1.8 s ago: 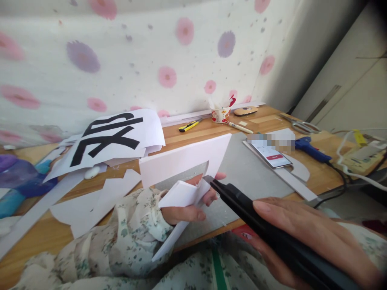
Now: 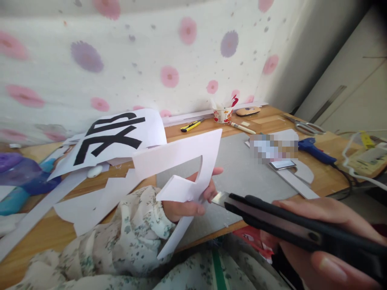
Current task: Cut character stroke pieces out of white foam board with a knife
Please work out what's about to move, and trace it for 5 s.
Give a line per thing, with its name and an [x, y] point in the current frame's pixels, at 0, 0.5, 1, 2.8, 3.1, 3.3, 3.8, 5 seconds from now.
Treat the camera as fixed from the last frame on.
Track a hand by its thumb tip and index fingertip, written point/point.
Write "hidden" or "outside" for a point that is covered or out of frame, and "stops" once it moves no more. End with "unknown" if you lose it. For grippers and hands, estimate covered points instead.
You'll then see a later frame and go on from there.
white foam board character piece: [195, 187] [199, 184] [202, 183] [242, 194] [250, 186] [250, 178] [227, 169] [221, 197]
black utility knife: [296, 228] [275, 234] [291, 218] [373, 191] [362, 185] [307, 195] [312, 183] [272, 186]
left hand: [207, 209]/[221, 171] [209, 208]/[226, 173] [201, 205]/[216, 207] [196, 177]/[212, 160] [170, 163]/[175, 129] [233, 214]/[246, 175] [213, 182]/[244, 169] [212, 216]/[237, 195]
right hand: [313, 252]/[286, 208] [254, 233]/[252, 204] [260, 210]/[267, 185] [323, 157]/[354, 141] [313, 156]/[331, 143] [280, 169]/[292, 156] [279, 195]/[324, 151] [267, 201]/[254, 173]

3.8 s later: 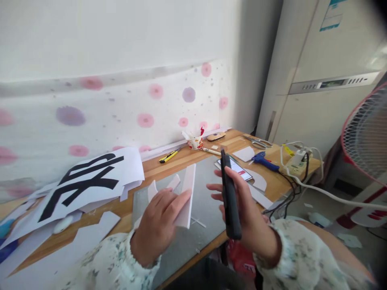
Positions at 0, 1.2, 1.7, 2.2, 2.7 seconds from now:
white foam board character piece: [180, 197] [171, 221] [172, 223] [172, 224] [177, 223]
black utility knife: [229, 196] [211, 204] [214, 202] [219, 197] [221, 198]
left hand: [172, 210]/[190, 194] [167, 240]/[175, 216] [162, 252]/[170, 222] [159, 248]/[170, 226] [177, 238]/[189, 222]
right hand: [218, 209]/[226, 174] [206, 217]/[200, 196] [209, 216]/[203, 196] [213, 207]/[207, 190] [205, 198]/[206, 193]

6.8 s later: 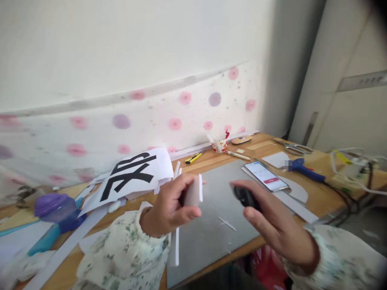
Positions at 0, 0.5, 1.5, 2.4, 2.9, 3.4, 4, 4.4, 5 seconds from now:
white foam board character piece: [190, 195] [212, 205] [213, 213] [215, 211] [202, 198] [207, 182] [214, 176] [207, 176] [202, 174]
black utility knife: [247, 198] [244, 215] [245, 208] [243, 217] [248, 192] [245, 213] [254, 201] [259, 201] [259, 204]
left hand: [200, 211]/[204, 183] [221, 221]/[222, 197] [222, 237]/[221, 205] [226, 233]/[228, 205] [206, 217]/[207, 191] unknown
right hand: [244, 208]/[233, 186] [243, 230]/[231, 209] [240, 223]/[232, 205] [241, 231]/[234, 209] [236, 198]/[234, 193] [231, 199]/[230, 203] [236, 193]/[238, 197] [245, 187]/[244, 199] [245, 195]/[243, 190]

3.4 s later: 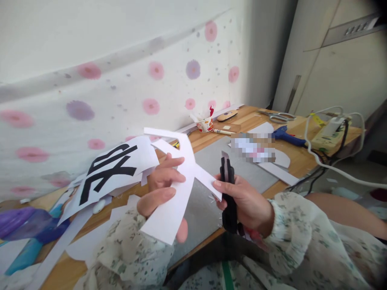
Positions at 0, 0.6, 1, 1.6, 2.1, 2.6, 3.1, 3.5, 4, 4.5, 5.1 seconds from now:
white foam board character piece: [186, 168] [195, 160] [186, 161] [181, 160] [180, 160] [181, 159] [191, 165] [195, 169] stops
black utility knife: [229, 193] [238, 179] [242, 179] [243, 182] [240, 183] [245, 170] [245, 195] [246, 201] [247, 207] [247, 207] [248, 180]
right hand: [212, 182]/[214, 185] [218, 174]/[222, 177] [227, 166]/[228, 178] [227, 175]/[227, 170] [224, 177]/[224, 170] [230, 175]/[229, 170] [236, 190]/[243, 194] [237, 191]/[247, 196] [238, 197]/[250, 201] [237, 195]/[249, 201] [235, 184]/[242, 187]

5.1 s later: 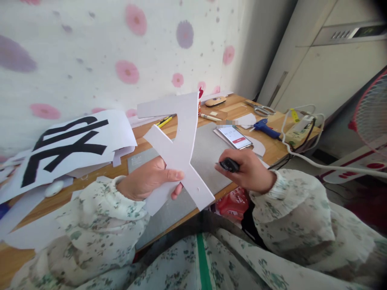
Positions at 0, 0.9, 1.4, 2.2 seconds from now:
white foam board character piece: [179, 151] [176, 177] [176, 206] [138, 158]
black utility knife: [230, 165] [222, 180] [224, 167] [214, 151]
left hand: [188, 175]/[182, 186] [175, 199]/[173, 208] [176, 234]/[173, 236] [135, 182]/[134, 192]
right hand: [217, 168]/[223, 171] [196, 186]/[194, 183] [202, 158]/[203, 139] [210, 156]/[208, 157]

